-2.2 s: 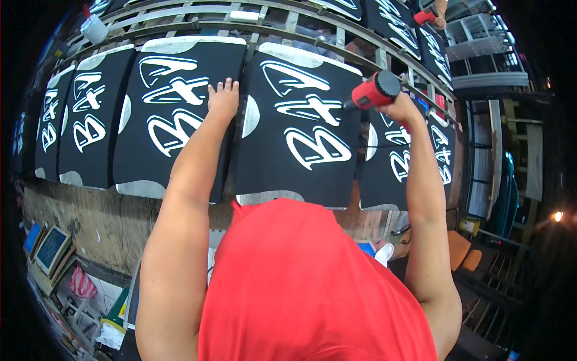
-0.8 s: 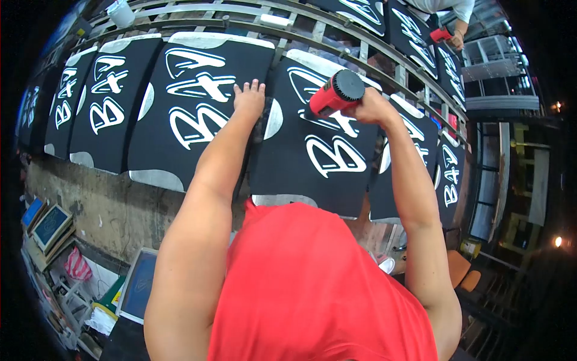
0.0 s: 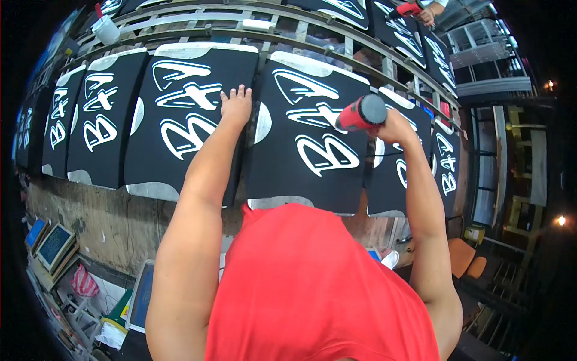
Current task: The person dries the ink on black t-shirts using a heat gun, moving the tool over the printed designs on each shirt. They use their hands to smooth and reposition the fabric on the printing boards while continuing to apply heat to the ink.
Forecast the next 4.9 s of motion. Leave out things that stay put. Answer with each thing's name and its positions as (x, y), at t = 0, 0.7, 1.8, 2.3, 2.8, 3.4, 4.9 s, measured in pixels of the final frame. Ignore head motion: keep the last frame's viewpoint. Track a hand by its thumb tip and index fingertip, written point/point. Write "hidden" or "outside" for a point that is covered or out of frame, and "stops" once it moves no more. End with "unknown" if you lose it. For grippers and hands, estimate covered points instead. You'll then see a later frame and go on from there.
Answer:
red and black heat gun: (362, 115) (371, 117) (315, 90) (361, 89) (387, 126) (375, 134) (381, 128)
right hand: (370, 129)/(371, 118) (377, 131)/(376, 119) (324, 106)/(325, 93) (361, 97)/(358, 81) (392, 139)/(389, 124) (375, 145)/(375, 130) (385, 142)/(389, 131)

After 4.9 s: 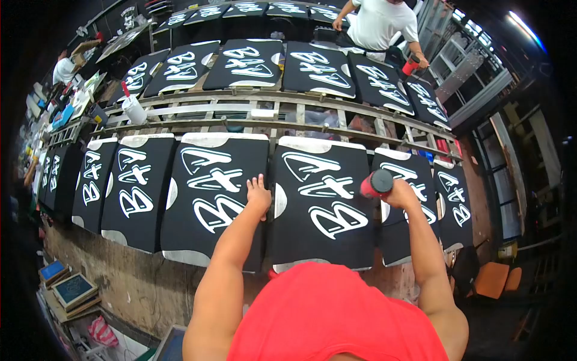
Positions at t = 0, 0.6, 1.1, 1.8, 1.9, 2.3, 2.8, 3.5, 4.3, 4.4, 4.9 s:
red and black heat gun: (377, 185) (351, 188) (327, 175) (361, 182) (371, 187) (398, 203) (384, 205) (372, 188) (386, 199) (381, 195) (357, 191)
right hand: (382, 196)/(385, 186) (356, 200)/(357, 191) (334, 186)/(339, 176) (369, 195)/(370, 184) (377, 201)/(378, 191) (400, 218)/(403, 207) (388, 221)/(389, 209) (376, 204)/(378, 194) (390, 214)/(391, 202) (384, 209)/(385, 197) (365, 202)/(366, 191)

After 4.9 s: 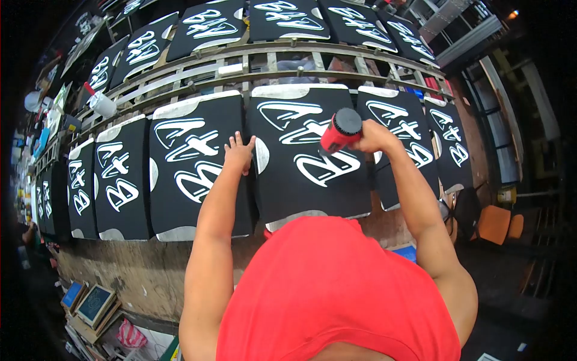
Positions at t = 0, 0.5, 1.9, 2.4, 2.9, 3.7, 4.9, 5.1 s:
red and black heat gun: (342, 132) (315, 132) (334, 144) (354, 149) (361, 135) (367, 154) (397, 178) (414, 178)
left hand: (243, 171)/(253, 134) (242, 170)/(253, 134) (278, 173)/(271, 150) (279, 174)/(275, 151) (279, 174)/(276, 151) (279, 173)/(276, 151) (409, 194)/(401, 182) (421, 193)/(418, 181)
right hand: (352, 143)/(352, 131) (328, 145)/(330, 134) (345, 157)/(346, 144) (364, 162)/(366, 151) (369, 149)/(370, 139) (376, 167)/(376, 155) (408, 211)/(409, 182) (437, 225)/(436, 200)

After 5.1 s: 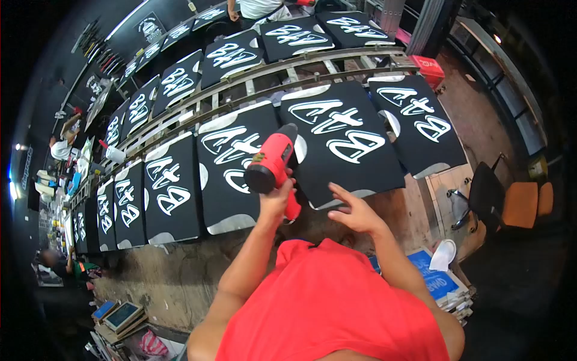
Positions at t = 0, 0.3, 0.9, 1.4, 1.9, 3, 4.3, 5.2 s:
red and black heat gun: (271, 163) (275, 145) (292, 103) (296, 83) (285, 76) (341, 70) (287, 81) (318, 80)
left hand: (290, 178)/(285, 166) (297, 156)/(293, 155) (313, 107)/(308, 109) (306, 92)/(298, 91) (286, 86)/(277, 84) (339, 77)/(331, 73) (285, 89)/(276, 89) (316, 89)/(308, 87)
right hand: (331, 214)/(331, 184) (398, 218)/(404, 207) (441, 183)/(438, 187) (447, 164)/(444, 173) stops

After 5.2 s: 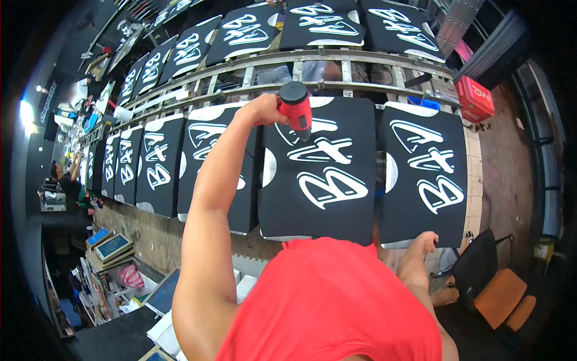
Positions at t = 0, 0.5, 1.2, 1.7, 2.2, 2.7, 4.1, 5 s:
red and black heat gun: (296, 107) (330, 99) (308, 98) (280, 106) (276, 130) (303, 121) (338, 120) (280, 132)
left hand: (286, 122)/(281, 113) (320, 114)/(317, 104) (297, 108)/(294, 97) (271, 120)/(266, 111) (263, 143)/(259, 134) (291, 135)/(286, 124) (323, 135)/(319, 122) (270, 149)/(263, 136)

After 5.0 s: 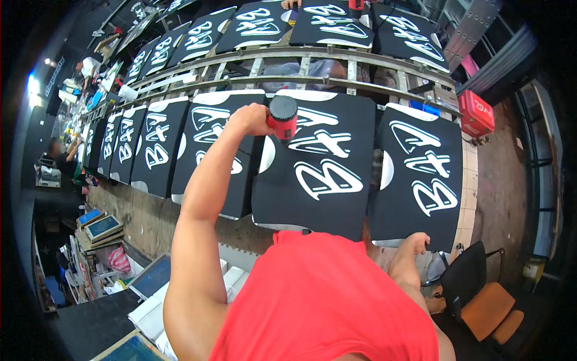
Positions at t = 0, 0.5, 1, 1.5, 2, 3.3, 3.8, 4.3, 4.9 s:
red and black heat gun: (282, 117) (307, 111) (340, 109) (360, 125) (328, 115) (342, 128) (361, 130) (317, 135) (281, 140)
left hand: (271, 132)/(266, 120) (292, 123)/(289, 113) (325, 119)/(323, 110) (344, 137)/(339, 128) (315, 127)/(310, 115) (324, 141)/(321, 132) (350, 147)/(341, 136) (307, 149)/(301, 140) (275, 156)/(266, 143)

